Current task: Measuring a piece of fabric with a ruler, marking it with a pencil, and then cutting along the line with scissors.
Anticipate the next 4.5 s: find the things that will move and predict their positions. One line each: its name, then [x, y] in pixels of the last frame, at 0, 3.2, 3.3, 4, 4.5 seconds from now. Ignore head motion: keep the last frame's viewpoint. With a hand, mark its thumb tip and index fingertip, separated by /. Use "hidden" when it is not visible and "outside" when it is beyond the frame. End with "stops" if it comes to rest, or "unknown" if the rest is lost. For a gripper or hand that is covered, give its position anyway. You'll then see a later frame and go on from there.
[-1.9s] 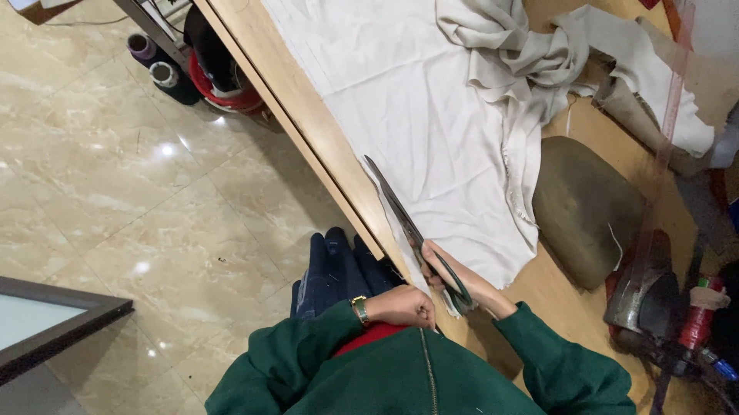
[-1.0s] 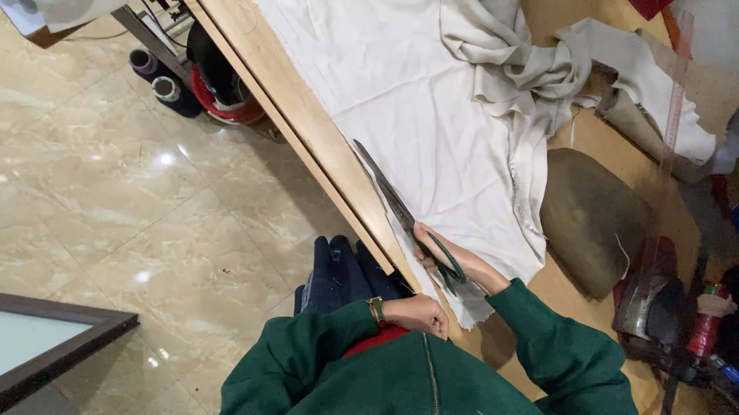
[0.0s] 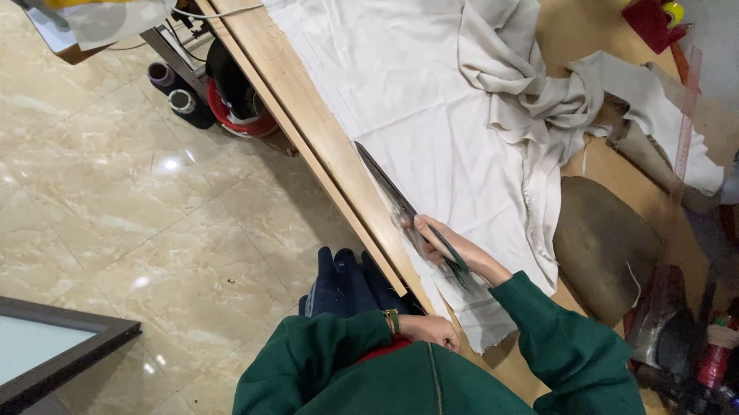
large green-handled scissors: [412, 216] [375, 149] [374, 148] [367, 137] [359, 119]
narrow white fabric strip: [418, 265] [412, 236] [412, 236] [405, 248] [405, 248]
right hand: [414, 221]/[407, 238] [381, 138]/[367, 168] [381, 140]/[367, 169] [365, 121]/[361, 151] [354, 105]/[356, 136]

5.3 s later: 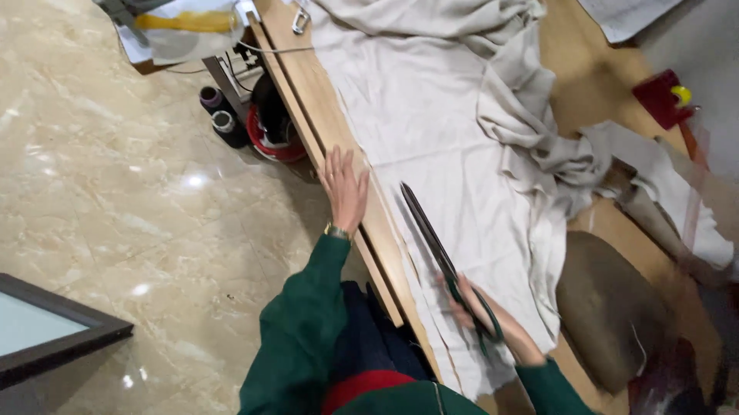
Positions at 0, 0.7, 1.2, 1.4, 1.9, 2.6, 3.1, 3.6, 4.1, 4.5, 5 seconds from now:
large green-handled scissors: [449, 269] outside outside outside outside outside outside outside outside [497, 410] [494, 408]
left hand: [370, 172]/[356, 152] [476, 406]/[470, 404] [479, 388]/[471, 398] [483, 392]/[470, 406] [484, 396]/[478, 403] [484, 403]/[477, 408] [482, 402]/[476, 404] [479, 401]/[472, 406] [479, 404]/[473, 405] [478, 405]/[470, 407] [475, 409]/[471, 408]
right hand: [457, 268]/[436, 283] outside outside outside outside outside outside outside outside outside outside

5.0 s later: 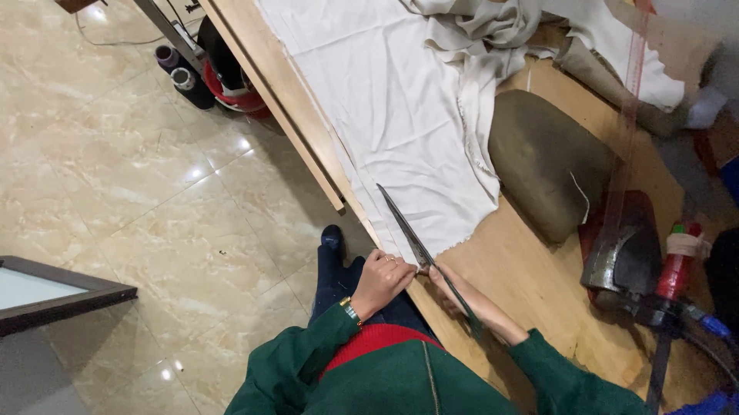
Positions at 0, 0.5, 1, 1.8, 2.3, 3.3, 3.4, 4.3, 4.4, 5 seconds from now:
large green-handled scissors: [426, 259] [419, 248] [412, 235] [407, 224] [397, 210] [384, 187] [384, 186] [368, 159] [363, 154] [366, 151]
long white fabric strip: [402, 247] [401, 243] [399, 244] [393, 234] [389, 228] [384, 223] [384, 222] [382, 215] [381, 212] [384, 228]
left hand: [415, 269]/[412, 270] [414, 269]/[411, 270] [415, 273]/[412, 273] [413, 273]/[411, 274] [414, 274]/[411, 275] [413, 276]/[410, 276] [413, 277]/[410, 276] [410, 282]/[407, 282] [410, 280]/[407, 283] [378, 210]/[380, 206]
right hand: [428, 266]/[423, 278] [419, 255]/[416, 266] [413, 241]/[409, 251] [407, 226]/[406, 233] [397, 208]/[400, 221] [383, 184]/[386, 204] [383, 184]/[386, 203] [361, 154]/[370, 181] [358, 149]/[365, 177] [360, 143]/[368, 170]

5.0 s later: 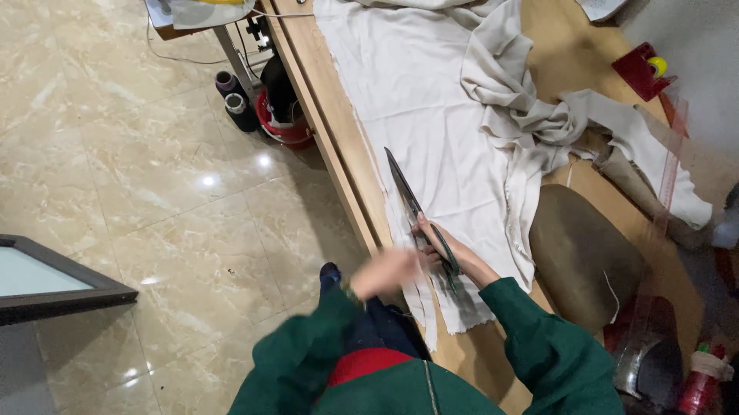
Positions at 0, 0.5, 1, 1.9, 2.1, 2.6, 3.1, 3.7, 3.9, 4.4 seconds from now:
large green-handled scissors: [418, 218] [414, 204] [407, 187] [403, 173] [399, 163] [393, 151] [384, 129] [379, 116] [377, 111] [370, 101]
long white fabric strip: [424, 294] [410, 236] [405, 223] [399, 210] [397, 207] [395, 202] [395, 200] [393, 192] [393, 190] [392, 184]
left hand: [421, 276]/[422, 272] [393, 182]/[391, 182] stops
right hand: [417, 212]/[415, 234] [414, 202]/[409, 225] [408, 189]/[402, 213] [400, 169]/[401, 189] [396, 158]/[398, 182] [389, 142]/[390, 171] [381, 123]/[379, 155] [375, 106]/[374, 141] [374, 102]/[371, 138] [366, 90]/[365, 127]

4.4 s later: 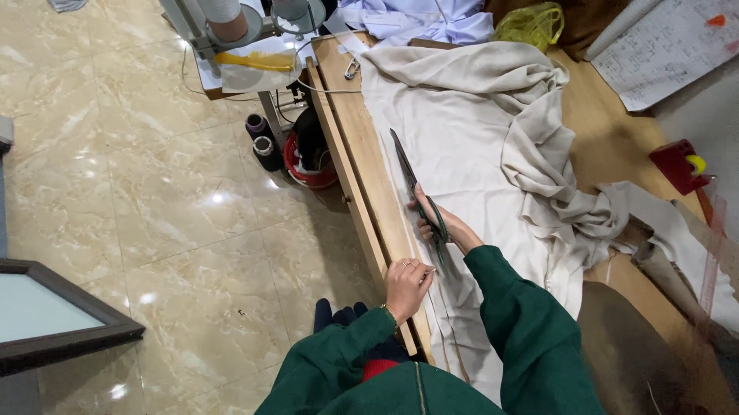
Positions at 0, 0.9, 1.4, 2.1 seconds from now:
large green-handled scissors: [416, 189] [415, 181] [422, 171] [442, 168]
long white fabric strip: [433, 274] [431, 270] [326, 257] [272, 266]
left hand: [433, 271]/[432, 271] [431, 270]/[430, 271] [310, 250]/[316, 252] [244, 273]/[249, 269]
right hand: [415, 182]/[406, 209] [412, 173]/[408, 202] [422, 167]/[430, 197] [439, 186]/[455, 175]

